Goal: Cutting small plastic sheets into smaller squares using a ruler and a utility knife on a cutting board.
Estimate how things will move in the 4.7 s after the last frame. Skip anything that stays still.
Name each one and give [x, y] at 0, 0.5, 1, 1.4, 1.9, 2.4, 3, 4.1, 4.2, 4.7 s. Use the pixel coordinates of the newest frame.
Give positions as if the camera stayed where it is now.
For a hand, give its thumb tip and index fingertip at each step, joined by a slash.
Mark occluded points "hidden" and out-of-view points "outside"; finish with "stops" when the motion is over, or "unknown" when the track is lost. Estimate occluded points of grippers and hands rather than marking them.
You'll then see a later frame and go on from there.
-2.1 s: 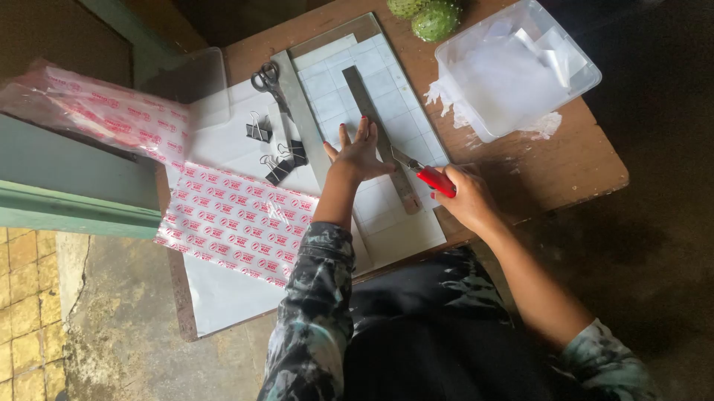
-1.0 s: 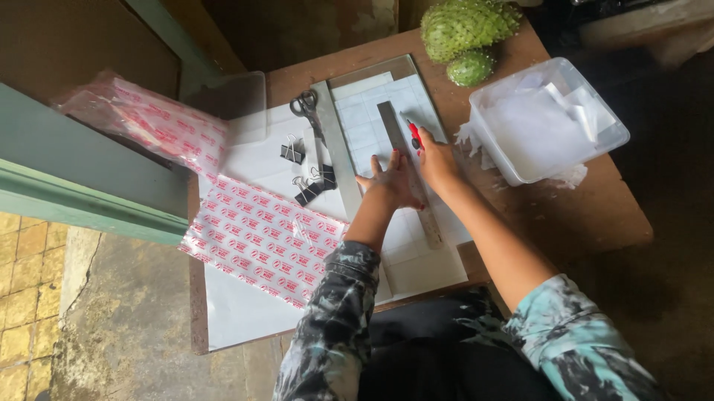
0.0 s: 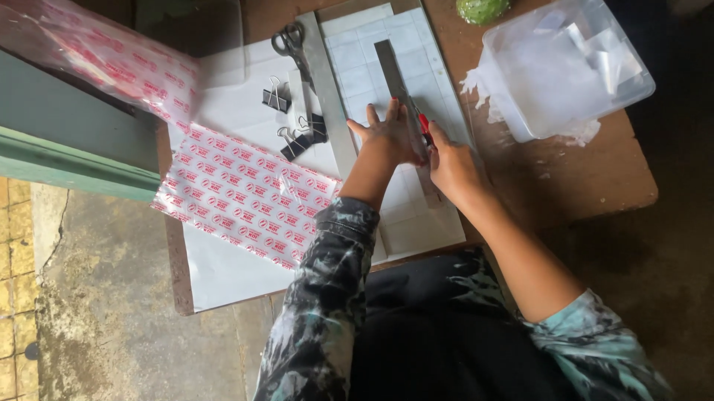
red utility knife: [425, 127] [439, 126] [424, 101] [424, 102] [424, 101] [424, 101] [445, 108] [417, 88] [413, 85] [410, 85]
short steel ruler: [407, 123] [408, 126] [408, 130] [412, 136] [413, 139] stops
left hand: [422, 167]/[401, 110] [420, 170]/[403, 109] [421, 171]/[401, 113] [424, 176]/[405, 118] [425, 180]/[407, 121] stops
right hand: [434, 152]/[431, 127] [447, 144]/[448, 131] [429, 132]/[431, 115] [432, 130]/[433, 118] [431, 128]/[431, 114] [433, 128]/[431, 115] [446, 129]/[446, 110] [424, 110]/[421, 79] [420, 105]/[418, 77] [418, 106]/[415, 81]

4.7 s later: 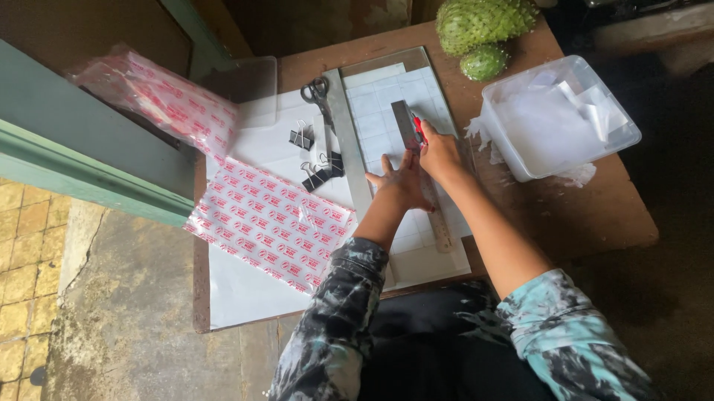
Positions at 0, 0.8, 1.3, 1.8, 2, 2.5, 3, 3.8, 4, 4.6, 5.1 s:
red utility knife: [418, 127] [455, 228] [488, 295] [427, 130] [418, 120] [423, 139] [452, 220] [493, 221] [451, 191] [485, 177] [484, 166]
right hand: [425, 146]/[423, 124] [466, 258]/[461, 226] [502, 326]/[493, 284] [435, 150]/[432, 125] [424, 140]/[423, 116] [432, 160]/[427, 135] [464, 253]/[459, 220] [478, 242]/[495, 235] [451, 212]/[474, 197] [489, 196]/[502, 178] [481, 191]/[491, 185]

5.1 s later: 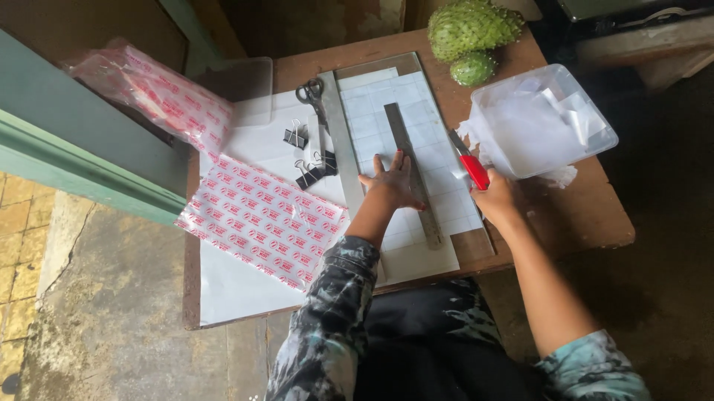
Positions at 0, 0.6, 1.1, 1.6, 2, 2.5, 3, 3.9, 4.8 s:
red utility knife: [473, 167] [611, 107] [463, 230] [496, 223] [562, 269] [598, 290] [586, 290] [579, 286] [475, 280]
short steel ruler: [413, 175] [413, 174] [415, 180] [435, 196] [489, 221] [525, 214] [516, 219] [521, 214] [427, 227]
left hand: [422, 211]/[407, 159] [425, 211]/[405, 156] [432, 210]/[403, 165] [425, 217]/[404, 190] [408, 208]/[426, 184] [432, 192]/[429, 180] [413, 192]/[391, 170] [421, 212]/[405, 185] [423, 201]/[417, 174]
right hand: [470, 191]/[479, 186] [591, 128]/[603, 126] [451, 244]/[471, 226] [490, 252]/[505, 236] [546, 293]/[549, 279] [574, 314]/[582, 295] [562, 312]/[573, 298] [554, 305]/[558, 296] [456, 297]/[459, 292]

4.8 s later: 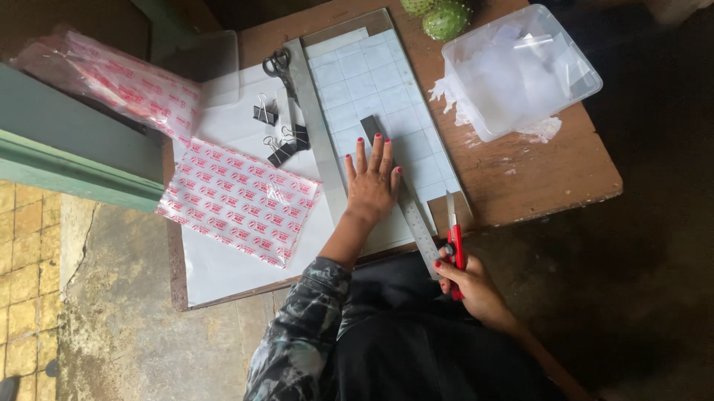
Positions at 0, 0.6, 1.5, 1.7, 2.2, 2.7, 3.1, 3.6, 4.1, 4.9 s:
red utility knife: [454, 245] [453, 245] [452, 246] [450, 247] [465, 211] [413, 161] [409, 167] [427, 206] [408, 154] [439, 146]
right hand: [435, 263]/[439, 258] [433, 260]/[439, 253] [430, 259]/[437, 252] [433, 261]/[438, 258] [448, 220]/[460, 190] [419, 181]/[413, 154] [417, 190]/[412, 164] [439, 229]/[431, 195] [417, 175]/[410, 148] [440, 176]/[447, 161]

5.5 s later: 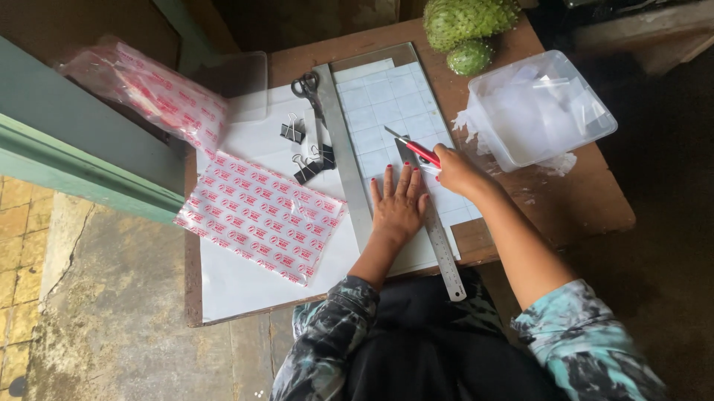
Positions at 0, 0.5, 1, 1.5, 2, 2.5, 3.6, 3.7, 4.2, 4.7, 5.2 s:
red utility knife: [421, 151] [564, 84] [482, 268] [593, 279] [606, 293] [575, 287] [481, 268] [481, 268] [486, 257] [438, 187] [433, 197]
short steel ruler: [430, 216] [429, 216] [429, 216] [533, 180] [543, 189] [507, 197] [426, 214] stops
left hand: [426, 197]/[416, 171] [426, 197]/[415, 170] [406, 192]/[394, 169] [418, 198]/[404, 175] [435, 196]/[418, 172] [436, 196]/[419, 171] [420, 192]/[410, 167] stops
right hand: [442, 181]/[439, 164] [542, 126]/[571, 110] [455, 292]/[471, 293] [536, 299]/[556, 302] [549, 307]/[570, 312] [526, 306]/[546, 306] [456, 290]/[471, 291] [455, 290]/[470, 291] [472, 273]/[469, 265] [446, 209]/[442, 181] [443, 218]/[439, 191]

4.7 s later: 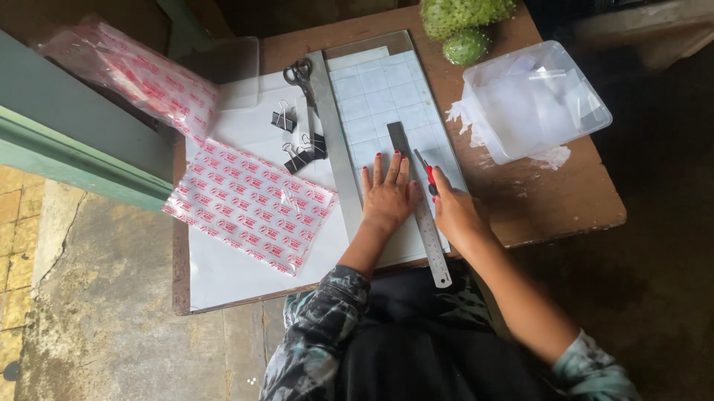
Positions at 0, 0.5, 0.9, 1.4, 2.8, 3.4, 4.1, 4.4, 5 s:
red utility knife: [430, 177] [424, 187] [437, 218] [425, 155] [497, 251] [586, 279] [564, 279] [496, 264] [467, 256]
short steel ruler: [418, 204] [419, 202] [420, 201] [420, 203] [438, 193] [532, 186] [504, 187] [441, 198] [416, 203]
left hand: [414, 184]/[405, 160] [414, 184]/[405, 160] [416, 184]/[406, 160] [415, 185]/[406, 160] [405, 183]/[393, 160] [437, 184]/[418, 160] [440, 183]/[422, 156] [403, 175]/[388, 147] [408, 182]/[402, 156]
right hand: [437, 199]/[433, 171] [433, 207]/[430, 181] [445, 244]/[442, 213] [435, 187]/[439, 165] [462, 271]/[473, 270] [534, 293]/[553, 300] [518, 295]/[536, 298] [465, 286]/[480, 287] [440, 276]/[454, 280]

